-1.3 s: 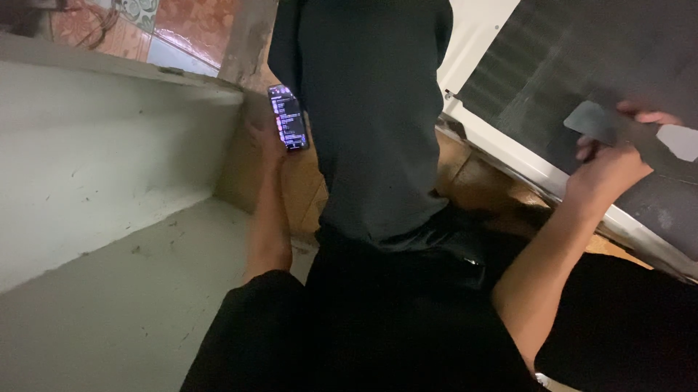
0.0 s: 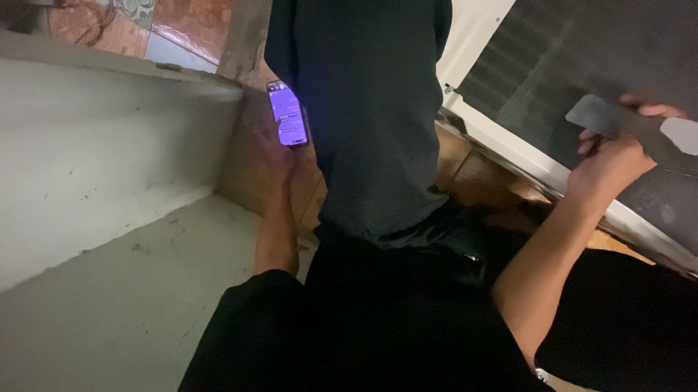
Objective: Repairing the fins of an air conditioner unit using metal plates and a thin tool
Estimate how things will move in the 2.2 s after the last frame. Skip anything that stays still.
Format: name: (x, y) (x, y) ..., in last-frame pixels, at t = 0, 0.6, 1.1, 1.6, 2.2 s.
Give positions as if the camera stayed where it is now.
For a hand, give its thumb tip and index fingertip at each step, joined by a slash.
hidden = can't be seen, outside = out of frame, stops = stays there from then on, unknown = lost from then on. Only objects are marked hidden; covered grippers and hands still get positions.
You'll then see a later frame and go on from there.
flat metal plate: (635, 128) (632, 135) (643, 134) (644, 133) (658, 146)
left hand: (280, 121)/(283, 122) (278, 120)/(269, 120) (276, 130)/(266, 124) (291, 129)/(264, 120) (293, 122)/(289, 122)
right hand: (651, 113)/(656, 107) (634, 120)/(649, 113) (644, 121)/(657, 118) (644, 121)/(654, 120) (644, 131)/(674, 137)

